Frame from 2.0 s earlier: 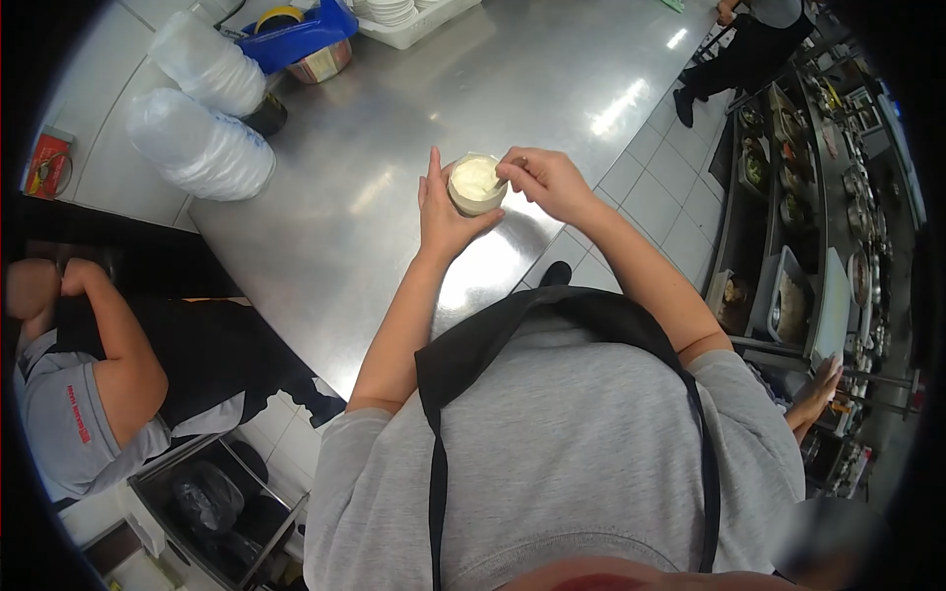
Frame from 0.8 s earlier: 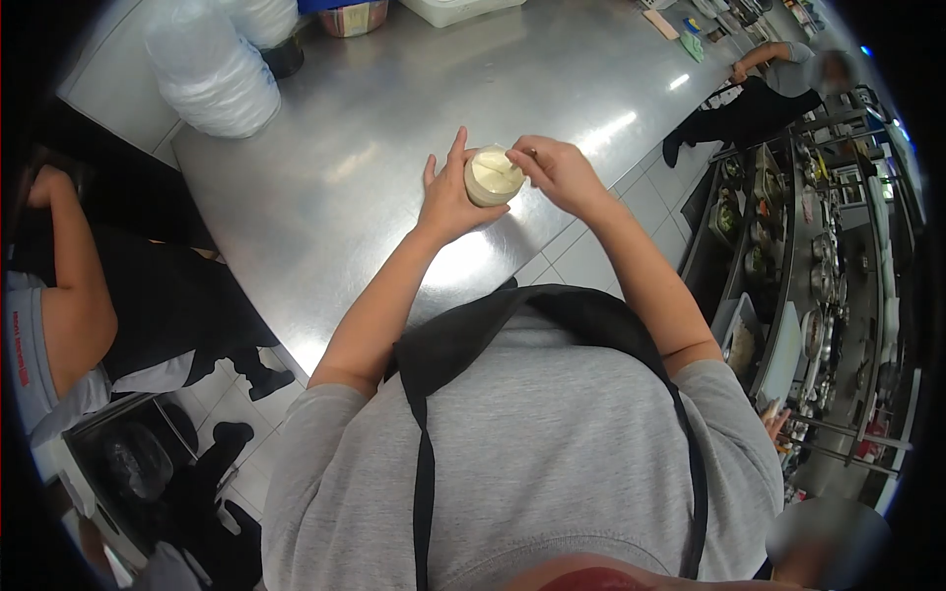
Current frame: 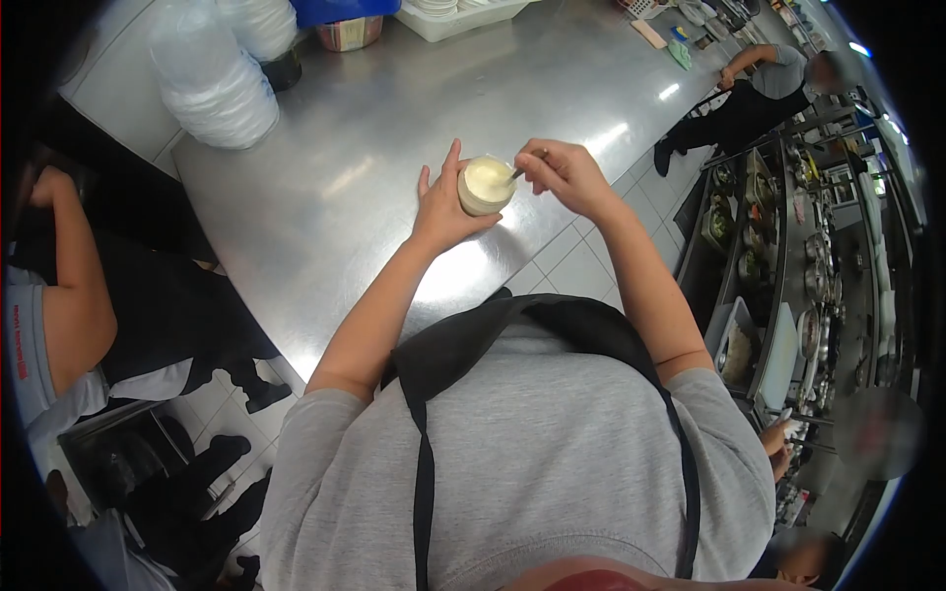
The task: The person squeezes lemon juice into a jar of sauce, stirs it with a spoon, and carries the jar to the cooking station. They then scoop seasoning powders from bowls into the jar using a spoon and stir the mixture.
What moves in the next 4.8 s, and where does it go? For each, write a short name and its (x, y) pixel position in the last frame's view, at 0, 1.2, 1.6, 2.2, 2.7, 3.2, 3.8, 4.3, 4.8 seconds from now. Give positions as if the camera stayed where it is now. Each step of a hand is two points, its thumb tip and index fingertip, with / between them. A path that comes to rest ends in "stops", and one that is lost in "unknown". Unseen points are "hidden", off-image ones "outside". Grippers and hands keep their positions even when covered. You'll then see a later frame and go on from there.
glass jar of white sauce: (485, 186) (498, 190) (507, 191) (503, 190) (489, 185) (496, 191) (682, 334) (756, 390) (773, 441)
short metal spoon: (522, 170) (532, 184) (555, 189) (522, 175) (510, 161) (524, 165) (703, 332) (761, 403) (776, 456)
left hand: (497, 219)/(455, 141) (515, 222)/(468, 142) (526, 227)/(492, 149) (516, 217)/(486, 148) (506, 214)/(478, 157) (514, 212)/(489, 172) (674, 359)/(688, 320) (744, 406)/(764, 380) (763, 453)/(779, 434)
right hand: (515, 161)/(518, 171) (532, 185)/(527, 182) (556, 203)/(574, 171) (569, 424)/(572, 430) (561, 369)/(565, 370) (544, 448)/(544, 451) (511, 503)/(503, 504) (692, 483)/(686, 480) (787, 490)/(788, 485)

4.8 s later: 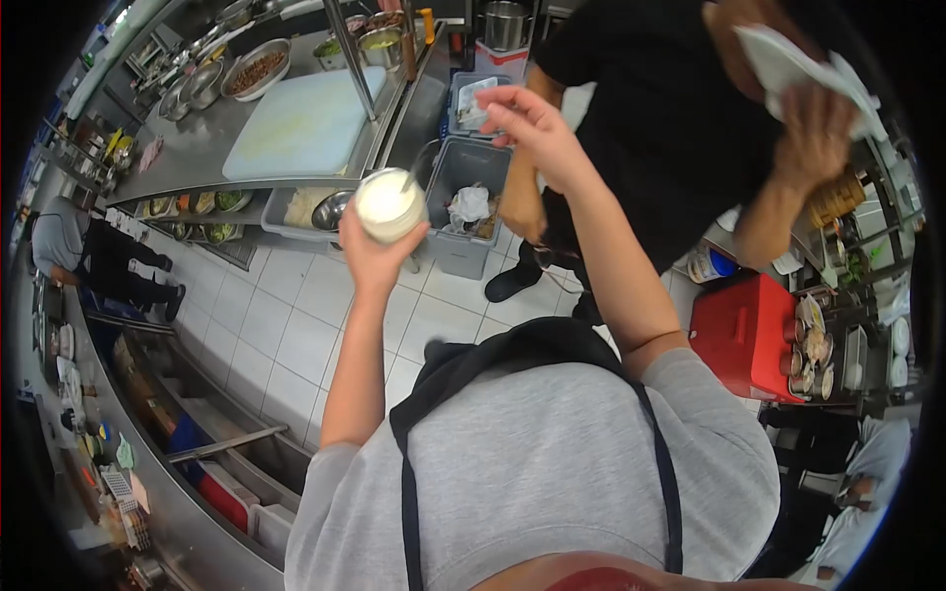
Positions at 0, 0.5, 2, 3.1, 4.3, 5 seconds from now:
glass jar of white sauce: (390, 205) (442, 117) outside outside outside outside
short metal spoon: (418, 165) (475, 103) outside outside outside outside
left hand: (423, 225)/(370, 193) (458, 139)/(433, 105) (566, 2)/outside outside stops
right hand: (492, 111)/(477, 100) (599, 106)/(599, 107) (605, 27)/(605, 31) outside outside outside

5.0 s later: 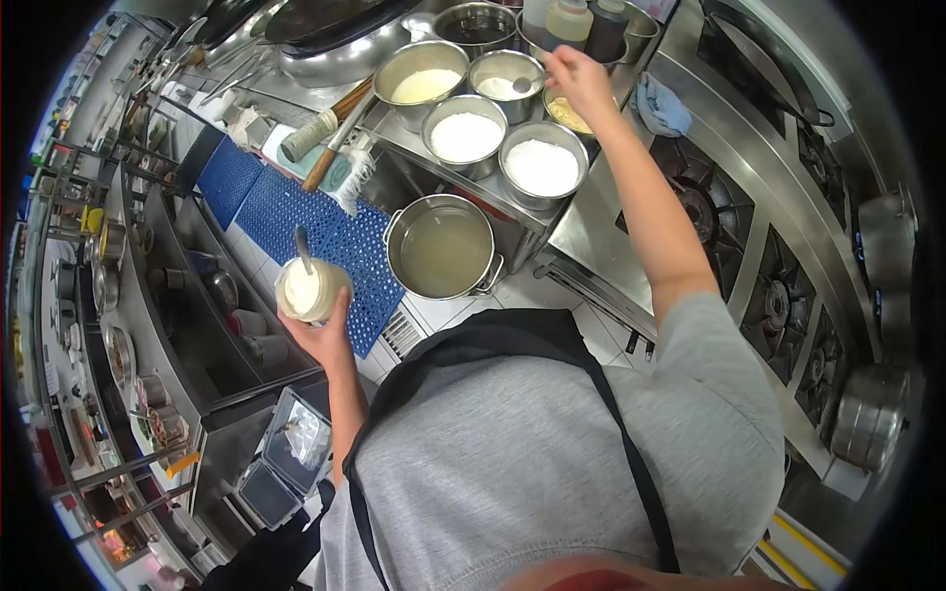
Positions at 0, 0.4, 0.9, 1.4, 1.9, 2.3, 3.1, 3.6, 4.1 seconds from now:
glass jar of white sauce: (312, 290) (336, 236) (394, 115) (434, 62) (463, 45) (457, 45) (418, 107) (432, 108) (437, 111)
short metal spoon: (303, 250) (348, 189) (413, 65) (453, 19) (489, 9) (477, 13) (442, 59) (458, 60) (466, 63)
long-handled metal seasoning spoon: (541, 80) (541, 84) (550, 83) (570, 40) (526, 4) (585, 2) (599, 148) (599, 155) (606, 161)
left hand: (343, 288)/(290, 281) (375, 242)/(311, 225) (435, 125)/(373, 108) (470, 69)/(407, 58) (498, 61)/(438, 45) (494, 58)/(431, 43) (464, 121)/(397, 102) (477, 125)/(410, 100) (483, 130)/(412, 103)
right hand: (545, 57)/(547, 65) (553, 61)/(548, 75) (580, 61)/(573, 72) (607, 17)/(599, 29) outside outside (610, 115)/(605, 134) (620, 121)/(611, 140) (634, 128)/(621, 148)

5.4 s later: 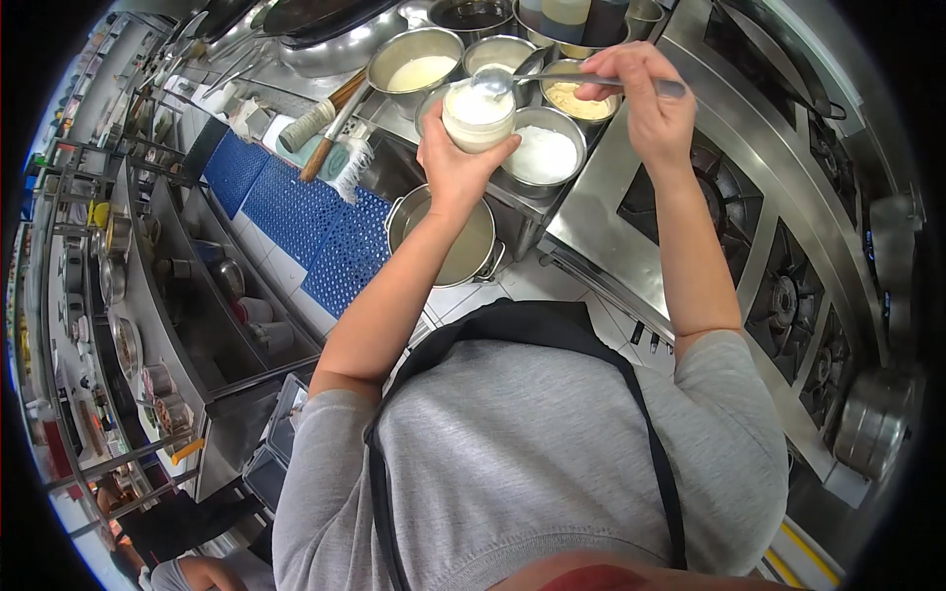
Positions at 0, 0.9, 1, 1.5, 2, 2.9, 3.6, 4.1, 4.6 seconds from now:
glass jar of white sauce: (479, 114) (410, 146) (371, 175) (269, 353) (243, 449) (232, 500) (252, 545) (268, 578) (270, 587)
short metal spoon: (526, 66) (437, 96) (393, 121) (259, 309) (211, 450) (202, 510) (226, 553) (247, 590) outside
long-handled metal seasoning spoon: (571, 80) (608, 99) (599, 107) hidden hidden hidden hidden hidden hidden
left hand: (518, 139)/(452, 101) (454, 160)/(384, 138) (412, 186)/(340, 172) (300, 342)/(249, 352) (257, 438)/(230, 455) (235, 487)/(229, 509) (251, 533)/(254, 555) (265, 567)/(268, 585) (267, 578)/outside
right hand: (634, 54)/(602, 66) (638, 87)/(631, 91) (630, 89)/(621, 97) (509, 33)/(499, 23) (215, 457)/(214, 451) (196, 510)/(198, 506) (223, 555)/(226, 552) (246, 590)/(247, 589) outside

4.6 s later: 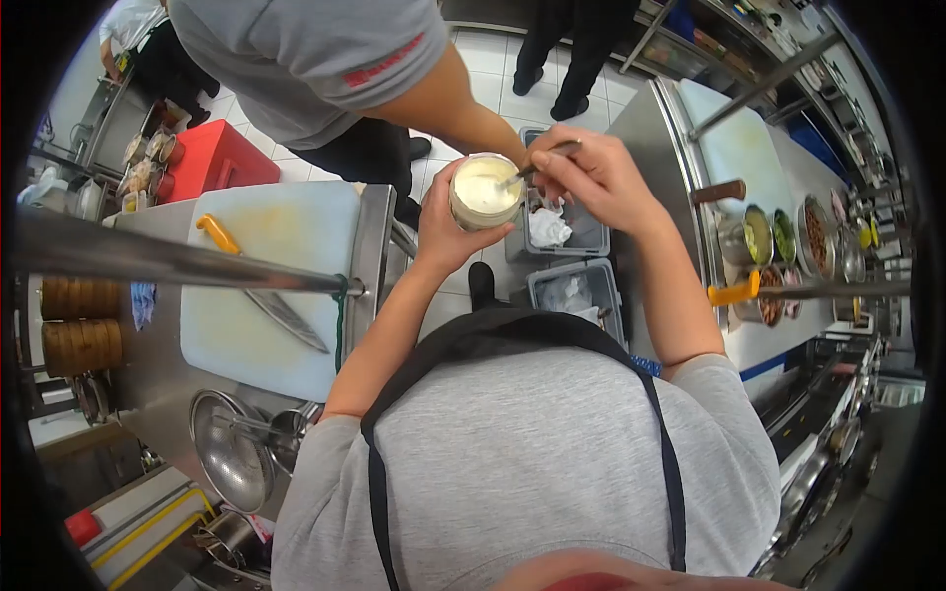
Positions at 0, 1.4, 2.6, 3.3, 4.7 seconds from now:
glass jar of white sauce: (486, 191) (495, 26) outside outside (735, 21)
short metal spoon: (532, 167) outside outside outside (749, 16)
left hand: (512, 225)/(467, 162) (513, 42)/(486, 13) outside outside (732, 26)/(738, 19)
right hand: (535, 164)/(529, 164) outside outside outside (750, 17)/(750, 17)

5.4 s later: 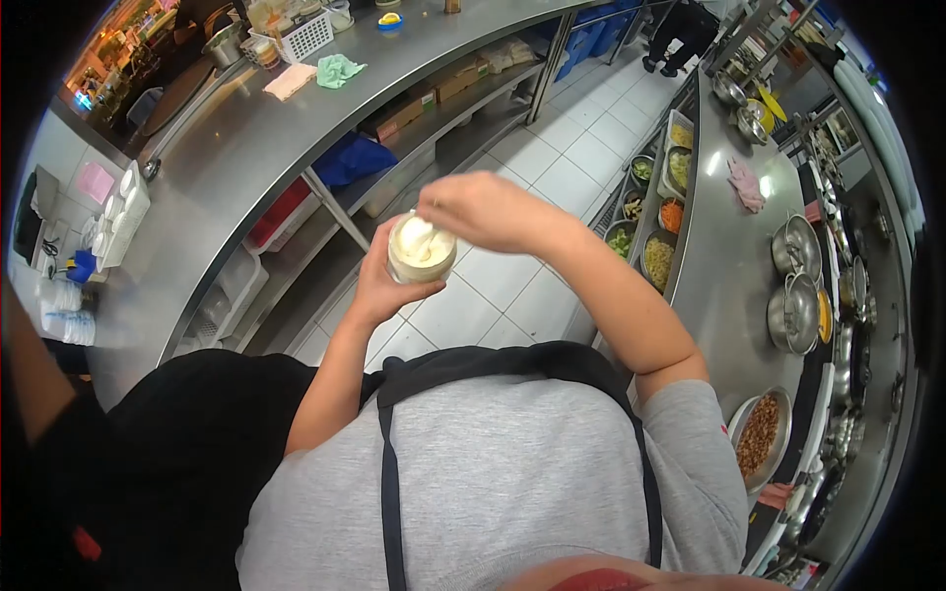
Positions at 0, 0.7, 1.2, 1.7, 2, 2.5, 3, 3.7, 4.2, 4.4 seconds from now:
glass jar of white sauce: (421, 248) (449, 106) (392, 74) (367, 52) (376, 46) (372, 35) stops
short metal spoon: (430, 233) (470, 65) (393, 36) (362, 22) (370, 18) (375, 9) stops
left hand: (443, 285)/(412, 218) (470, 130)/(432, 88) (416, 82)/(377, 70) (385, 54)/(355, 48) (394, 48)/(363, 43) (394, 35)/(359, 35) (395, 35)/(356, 40) (390, 35)/(353, 36) stops
right hand: (426, 225)/(429, 219) (462, 56)/(465, 67) (391, 26)/(393, 34) (364, 19)/(363, 21) (370, 17)/(371, 21) (377, 5)/(377, 11) (374, 9)/(371, 14) (381, 6)/(378, 9) stops

